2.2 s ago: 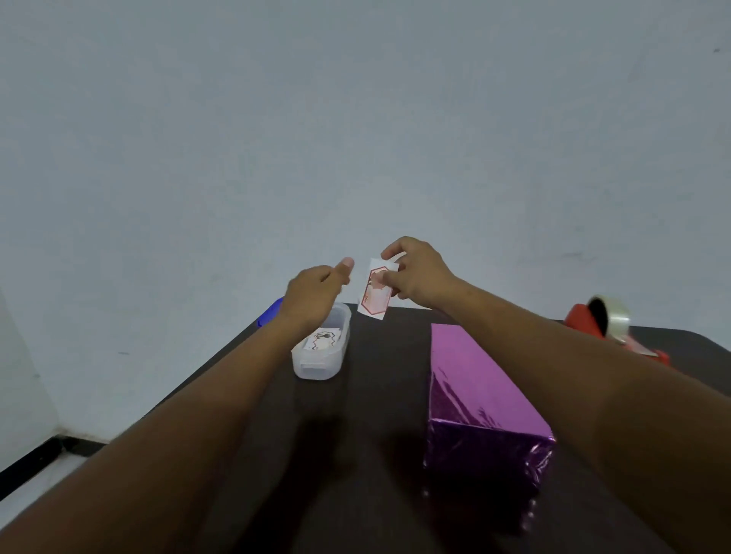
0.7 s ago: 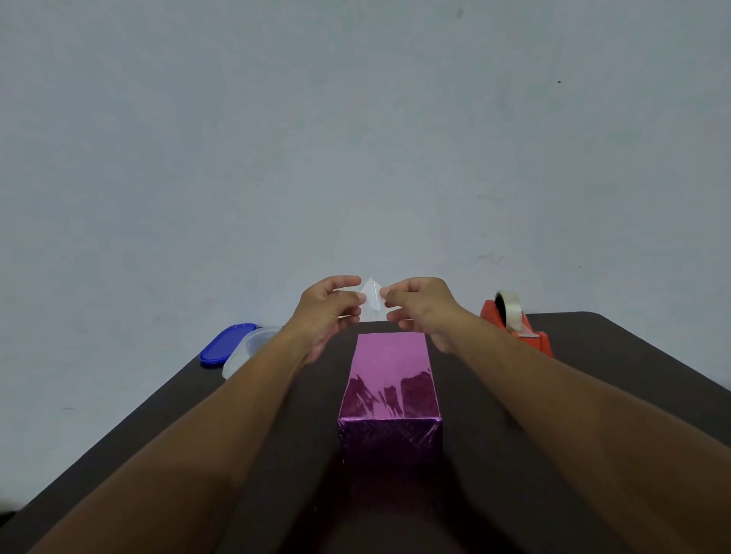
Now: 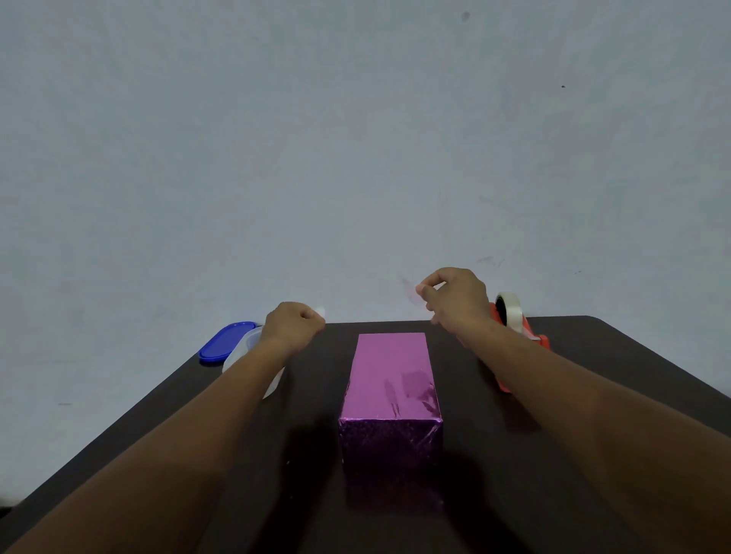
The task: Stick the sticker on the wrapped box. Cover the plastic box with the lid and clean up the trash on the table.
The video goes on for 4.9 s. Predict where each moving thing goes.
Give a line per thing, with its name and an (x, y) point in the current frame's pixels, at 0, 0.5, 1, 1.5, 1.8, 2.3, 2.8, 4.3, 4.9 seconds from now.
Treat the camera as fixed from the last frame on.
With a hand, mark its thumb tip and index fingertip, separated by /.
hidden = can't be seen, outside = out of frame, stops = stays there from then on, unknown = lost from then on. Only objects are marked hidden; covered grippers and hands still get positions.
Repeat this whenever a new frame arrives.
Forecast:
white and red sticker: (413, 291) (373, 300) (384, 300) (391, 330) (391, 340) stops
white sticker backing paper: (320, 313) (329, 371) stops
left hand: (314, 324)/(312, 337) (367, 294)/(372, 301) (380, 305)/(374, 286) (389, 328)/(385, 310) (384, 332)/(385, 329) (371, 338)/(375, 331) (369, 345)/(371, 334) (202, 375)/(198, 383) (201, 378)/(193, 364)
right hand: (423, 284)/(423, 289) (400, 298)/(392, 291) (406, 289)/(413, 282) (411, 319)/(421, 332) (409, 330)/(420, 343) (415, 333)/(415, 331) (416, 334)/(407, 336) (202, 351)/(200, 357) (204, 351)/(208, 342)

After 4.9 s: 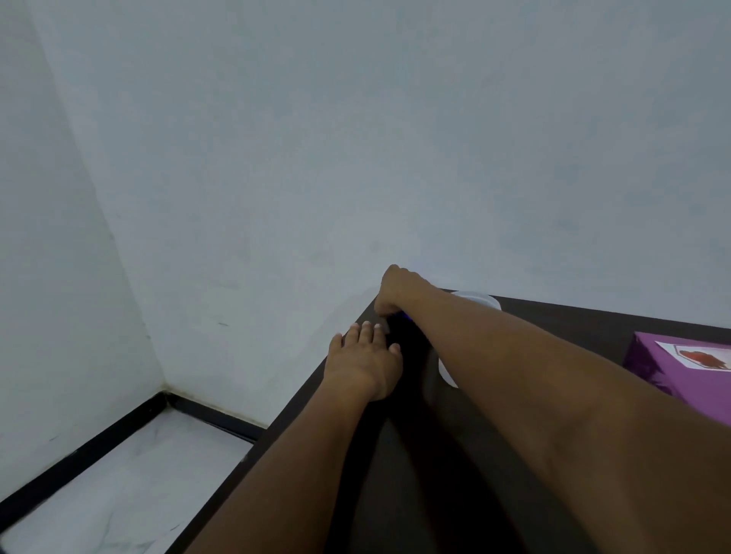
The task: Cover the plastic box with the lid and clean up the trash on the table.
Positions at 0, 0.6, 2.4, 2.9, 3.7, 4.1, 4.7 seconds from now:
blue plastic lid: (400, 311) (486, 279) (409, 281) (409, 281) (427, 277) stops
clear plastic container: (471, 320) (471, 320) (406, 312) (406, 312) (429, 302) stops
left hand: (391, 341)/(374, 320) (413, 277)/(411, 307) (386, 279)/(392, 293) (379, 261)/(368, 272) outside/(672, 217) outside outside
right hand: (390, 307)/(395, 297) (507, 269)/(509, 274) (414, 291)/(421, 284) (426, 275)/(456, 267) outside outside outside

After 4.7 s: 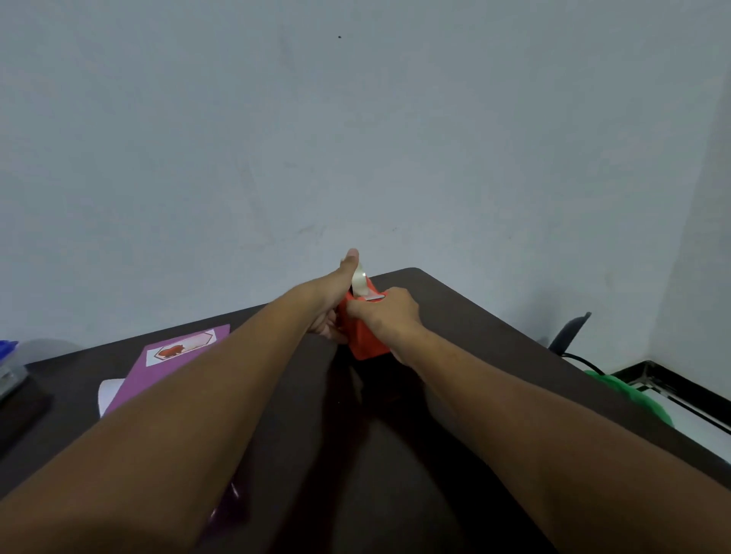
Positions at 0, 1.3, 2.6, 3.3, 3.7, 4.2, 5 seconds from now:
white sticker backing paper: (108, 395) (108, 395) (108, 395) (108, 395) (108, 395) (112, 404) (118, 420)
shiny purple wrapped box: (171, 371) (171, 371) (218, 340) (212, 331) (213, 310) stops
red tape dispenser: (363, 318) (495, 325) (476, 313) stops
left hand: (358, 251)/(361, 314) (476, 253)/(457, 312) (193, 302)/(199, 315) (174, 310)/(190, 327) (167, 294)/(203, 324) (169, 296)/(202, 321) (103, 401)/(118, 389)
right hand: (345, 306)/(371, 305) (480, 306)/(522, 292) (238, 292)/(255, 308) (243, 311)/(258, 327) (245, 293)/(250, 306) (229, 295)/(245, 306) (160, 327)/(188, 297)

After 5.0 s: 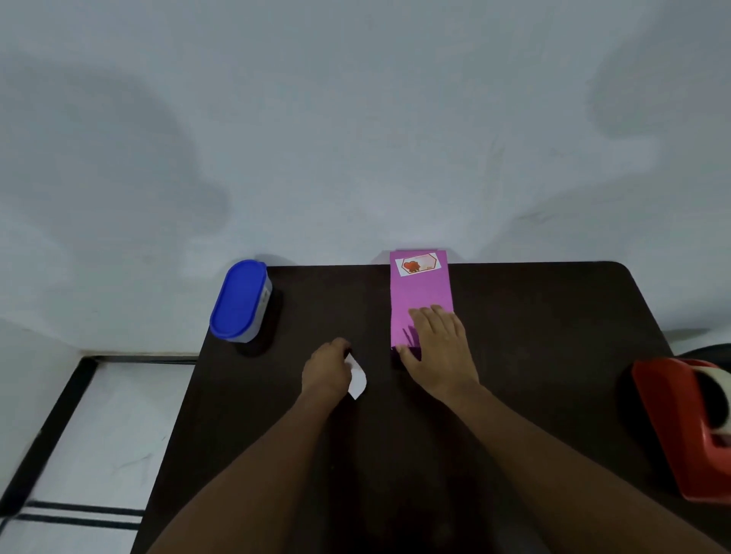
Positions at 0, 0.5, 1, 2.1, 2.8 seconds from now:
white sticker backing paper: (355, 377) (418, 290) (646, 295) outside (729, 426)
left hand: (345, 361)/(348, 346) (404, 282)/(411, 271) (608, 259)/(585, 240) outside (713, 427)/(676, 415)
right hand: (397, 342)/(411, 303) (423, 305)/(438, 282) (679, 297)/(671, 306) outside outside/(730, 421)

